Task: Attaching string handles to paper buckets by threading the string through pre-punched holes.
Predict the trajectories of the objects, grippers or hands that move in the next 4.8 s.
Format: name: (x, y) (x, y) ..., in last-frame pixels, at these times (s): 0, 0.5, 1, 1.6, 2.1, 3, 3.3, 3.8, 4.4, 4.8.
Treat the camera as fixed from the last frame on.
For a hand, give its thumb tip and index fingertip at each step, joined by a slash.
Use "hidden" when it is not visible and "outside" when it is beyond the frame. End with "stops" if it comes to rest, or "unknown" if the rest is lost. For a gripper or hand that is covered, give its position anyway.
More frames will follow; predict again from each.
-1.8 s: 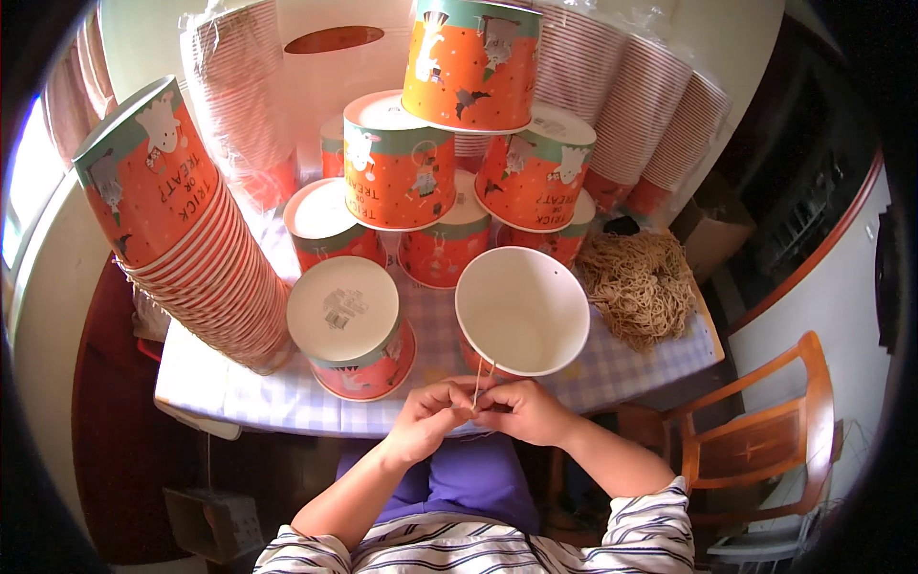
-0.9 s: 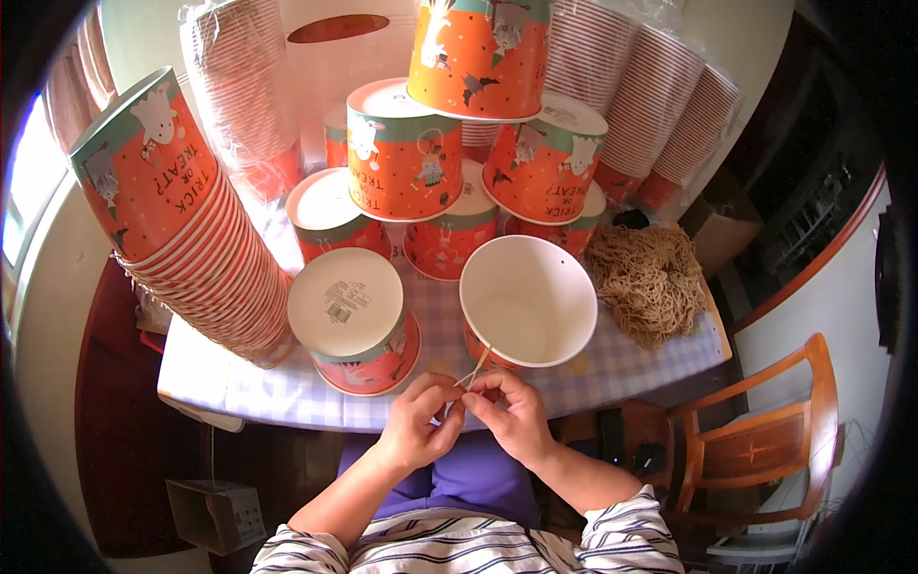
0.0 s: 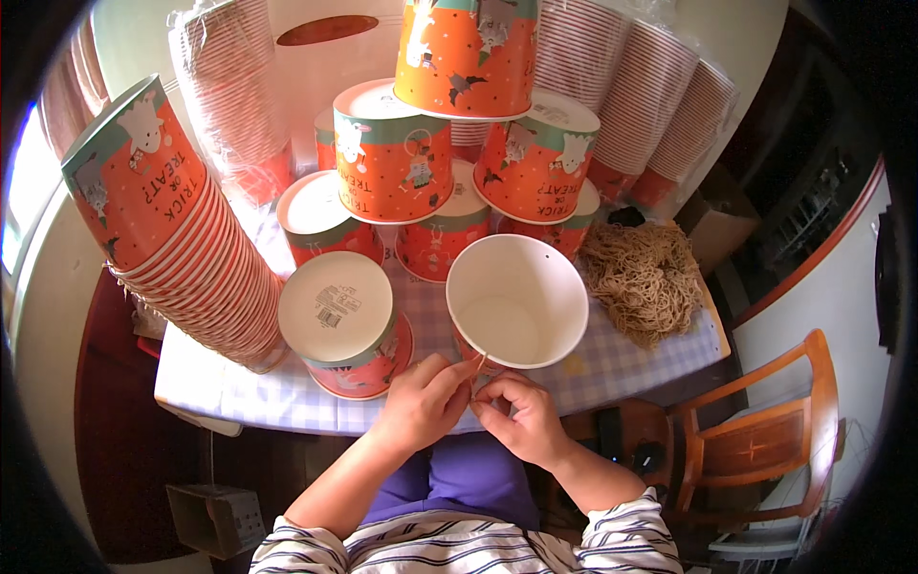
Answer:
orange paper bucket: (516, 304) (513, 299) (504, 292) stops
left hand: (464, 386)/(478, 360) (472, 378)/(473, 372) (470, 378)/(475, 386) (471, 379)/(476, 377) (473, 381)/(465, 370) (474, 379)/(468, 369) (469, 375)/(466, 373) (464, 368)/(461, 363) (488, 367)/(483, 349) (474, 365)/(469, 360)
right hand: (476, 406)/(480, 400) (490, 378)/(490, 370) (484, 373)/(476, 369) (487, 372)/(476, 367) (489, 364)/(479, 365) (489, 365)/(482, 365) (496, 353)/(480, 350) (499, 358)/(494, 358) (501, 359)/(494, 358) (505, 353)/(498, 351)

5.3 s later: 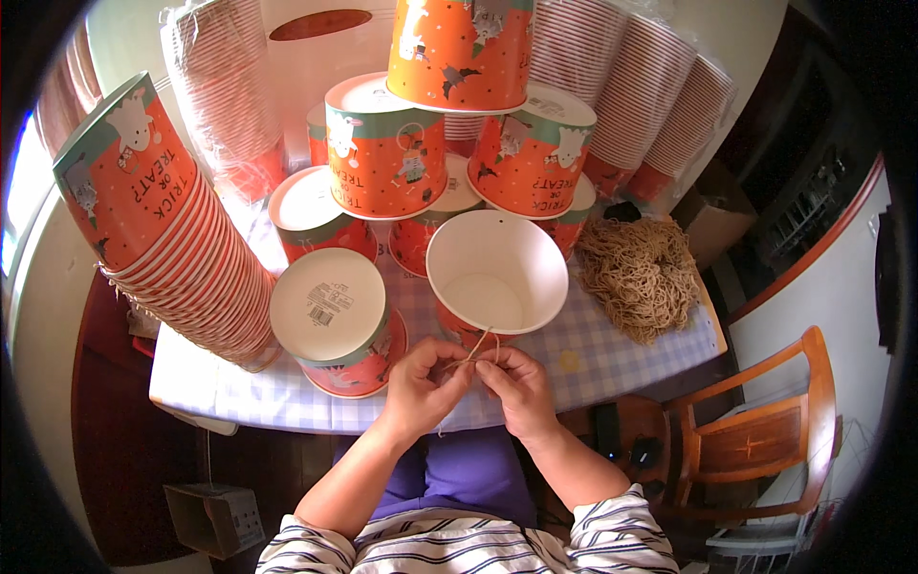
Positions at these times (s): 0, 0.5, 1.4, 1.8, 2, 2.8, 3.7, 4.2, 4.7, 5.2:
piece of twine string: (479, 347) (479, 346) (478, 348) (478, 351) (480, 354) (482, 351) (484, 380) (487, 379) stops
left hand: (467, 366)/(462, 357) (469, 365)/(467, 358) (462, 367)/(463, 364) (464, 372)/(464, 372) (461, 378)/(463, 376) (463, 389)/(463, 381) (464, 421)/(465, 416) (468, 425)/(468, 420) (471, 429)/(473, 423) (473, 428)/(476, 423)
right hand: (482, 364)/(475, 359) (484, 360)/(478, 362) (491, 355)/(484, 360) (493, 352)/(485, 356) (489, 355)/(483, 355) (472, 370)/(470, 366) (492, 339)/(490, 335) (498, 331)/(495, 335) (502, 330)/(500, 337) (505, 331)/(503, 336)

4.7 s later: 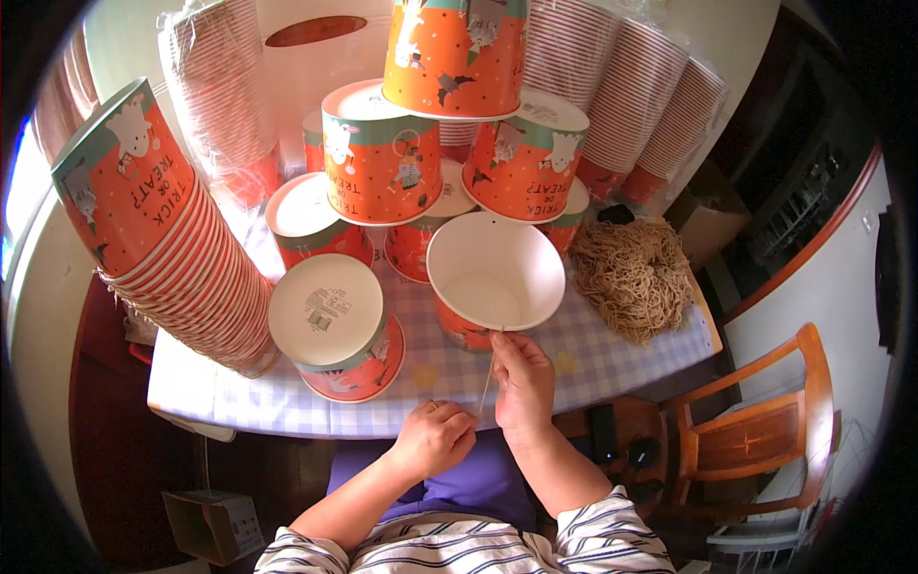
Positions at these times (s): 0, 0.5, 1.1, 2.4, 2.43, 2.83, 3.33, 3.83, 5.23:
orange paper bucket: (495, 281) (496, 281) (498, 280) (547, 302) stops
piece of twine string: (488, 380) (490, 382) (500, 399) (482, 414) (483, 414) (464, 421) (468, 432) (460, 423) (489, 267)
left hand: (470, 431)/(472, 426) (472, 430)/(474, 426) (482, 454)/(486, 442) (442, 415)/(465, 426) (445, 420)/(466, 427) (452, 439)/(456, 402) (446, 434)/(448, 392) (452, 425)/(462, 427) (474, 275)/(477, 263)
right hand: (499, 333)/(497, 340) (501, 334)/(500, 339) (501, 333)/(509, 319) (500, 398)/(505, 391) (502, 398)/(507, 391) (494, 442)/(493, 399) (460, 452)/(450, 430) (469, 426)/(469, 418) (520, 268)/(520, 264)

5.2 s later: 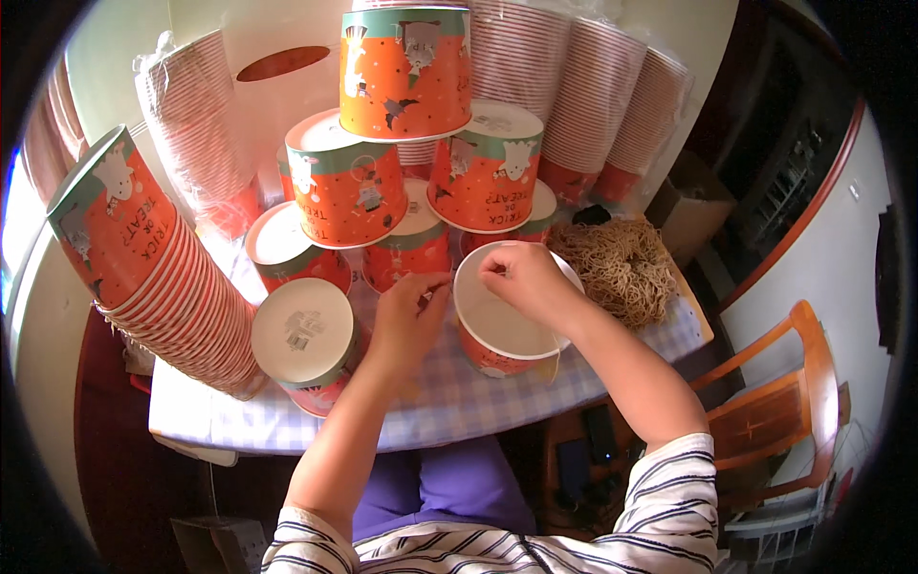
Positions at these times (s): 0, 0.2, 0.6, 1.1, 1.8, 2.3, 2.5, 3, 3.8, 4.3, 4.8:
orange paper bucket: (514, 311) (514, 311) (514, 311) (514, 311) (472, 334) stops
piece of twine string: (456, 280) (457, 281) (457, 282) (454, 281) (452, 412) (443, 425) (449, 407) stops
left hand: (442, 289)/(445, 277) (442, 287)/(444, 275) (444, 287)/(450, 275) (445, 291)/(452, 273) (438, 420)/(444, 418) (431, 432)/(441, 430) (426, 415)/(440, 421) (455, 410)/(455, 394) (447, 424)/(444, 416) (443, 421)/(440, 412) (449, 425)/(446, 417)
right hand: (486, 278)/(487, 274) (479, 283)/(482, 282) (476, 280)/(480, 282) (468, 280)/(467, 281) (491, 417)/(470, 401) (490, 397)/(472, 376) (489, 379)/(472, 363) (454, 403)/(437, 393) (472, 415)/(460, 403) (478, 416)/(468, 408) (476, 408)/(473, 401)

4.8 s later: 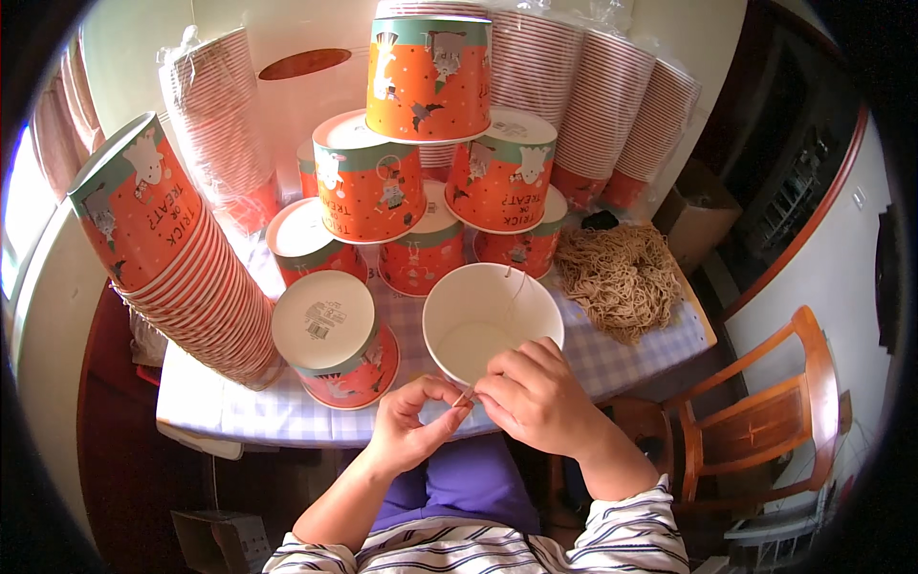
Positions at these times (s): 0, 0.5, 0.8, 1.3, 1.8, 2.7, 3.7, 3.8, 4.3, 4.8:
orange paper bucket: (491, 321) (491, 321) (491, 321) (491, 321) (491, 321) (491, 321) (459, 307) stops
piece of twine string: (465, 393) (474, 370) (472, 364) (464, 356) (467, 357) (468, 354) (459, 352) stops
left hand: (464, 414)/(462, 406) (455, 401)/(449, 395) (456, 401)/(447, 394) stops
right hand: (491, 397)/(489, 389) (487, 408)/(488, 401) (480, 399)/(482, 390) (467, 397)/(468, 385) (470, 391)/(465, 382) (468, 391)/(467, 381) (463, 387)/(458, 381) (464, 386)/(459, 381) (471, 381)/(462, 380) (465, 378)/(460, 380)

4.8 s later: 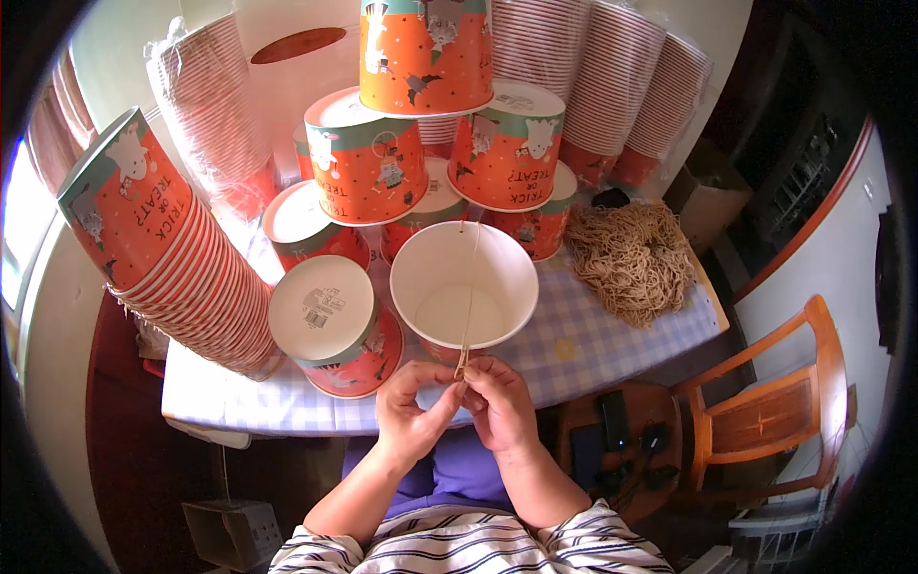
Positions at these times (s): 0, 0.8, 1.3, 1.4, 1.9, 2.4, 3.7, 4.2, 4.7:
left hand: (456, 386)/(450, 376) (446, 376)/(446, 375) (446, 370)/(447, 367) (448, 371)/(448, 368) (454, 377)/(451, 360) (461, 374)/(458, 364) (457, 381)/(454, 364) (452, 380)/(457, 354) (452, 378)/(450, 364)

